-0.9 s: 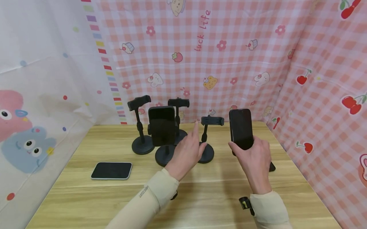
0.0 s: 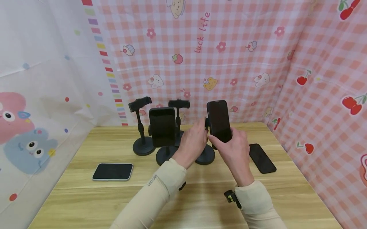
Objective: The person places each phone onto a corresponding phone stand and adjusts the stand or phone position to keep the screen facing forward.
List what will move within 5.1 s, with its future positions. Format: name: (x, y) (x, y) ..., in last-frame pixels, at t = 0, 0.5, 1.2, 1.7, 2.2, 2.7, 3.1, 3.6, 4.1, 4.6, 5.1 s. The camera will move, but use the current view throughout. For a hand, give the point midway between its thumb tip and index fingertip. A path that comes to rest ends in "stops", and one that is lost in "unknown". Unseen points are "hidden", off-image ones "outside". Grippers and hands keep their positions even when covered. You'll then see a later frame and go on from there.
right hand: (214, 132) (212, 134) (213, 133) (216, 131) (216, 131) (217, 131) (217, 131) (221, 129) (221, 118) (217, 119) (217, 120)

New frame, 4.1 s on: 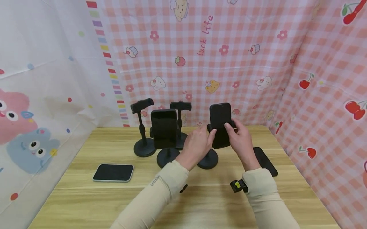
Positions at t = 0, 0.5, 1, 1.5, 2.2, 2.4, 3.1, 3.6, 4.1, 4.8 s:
black smartphone: (221, 125) (216, 124) stops
left hand: (209, 130) (206, 126) (205, 125) (204, 126) (205, 126) (204, 126) (203, 127) (204, 126) (203, 128) (201, 136)
right hand: (223, 121) (219, 122) (219, 122) (218, 122) (218, 121) (217, 121) (217, 122) (217, 122) (217, 126) (220, 135)

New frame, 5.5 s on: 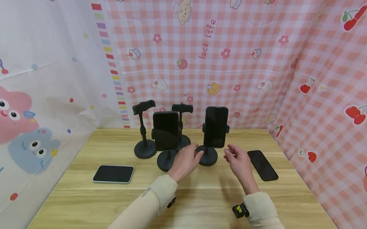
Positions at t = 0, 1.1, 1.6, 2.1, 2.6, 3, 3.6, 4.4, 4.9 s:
black phone stand: (143, 130) (143, 130) (143, 130) (143, 130) (143, 130) (143, 130) (141, 133) (141, 144) (142, 145)
left hand: (200, 147) (173, 169) (152, 157) (142, 139) (143, 124) (144, 124) (141, 126) (140, 136) (140, 138)
right hand: (223, 146) (231, 180) (231, 184) (231, 185) (232, 185) (231, 182) (230, 179) stops

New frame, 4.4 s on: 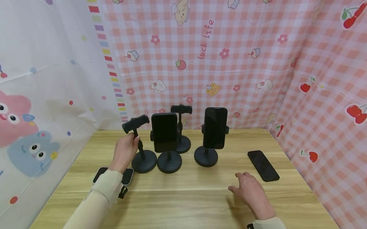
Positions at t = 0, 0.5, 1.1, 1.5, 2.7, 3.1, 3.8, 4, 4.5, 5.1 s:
black phone stand: (140, 146) (141, 147) (143, 157) (147, 164) (181, 173) (193, 165) (196, 158) stops
left hand: (139, 138) (140, 140) (141, 148) (145, 154) (180, 162) (192, 156) (195, 149) stops

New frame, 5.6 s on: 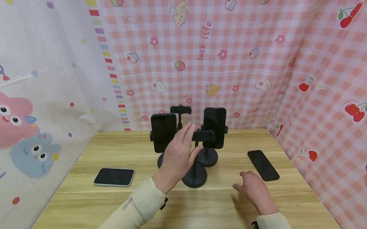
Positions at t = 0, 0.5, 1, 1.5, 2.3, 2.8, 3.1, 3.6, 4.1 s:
right hand: (234, 178) (235, 175) (241, 172) (252, 166) (261, 169) (260, 170) (259, 170) (258, 171) (257, 173)

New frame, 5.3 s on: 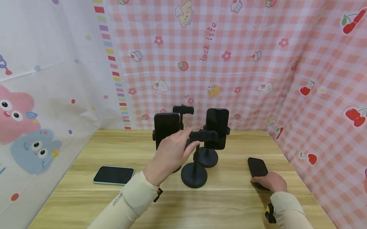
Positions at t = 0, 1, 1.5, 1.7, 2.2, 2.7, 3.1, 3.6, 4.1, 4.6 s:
black smartphone: (259, 171) (254, 160) (253, 155) (253, 150) (243, 140) (220, 136) (206, 137) (204, 139) (205, 136) (208, 135)
black phone stand: (196, 159) (197, 159) (197, 159) (197, 159) (196, 159) (196, 159) (195, 171) (194, 173) (193, 169) (194, 165)
right hand: (256, 177) (247, 171) (244, 164) (243, 159) (235, 149) (214, 147) (204, 148) (202, 150) (203, 146) (206, 144)

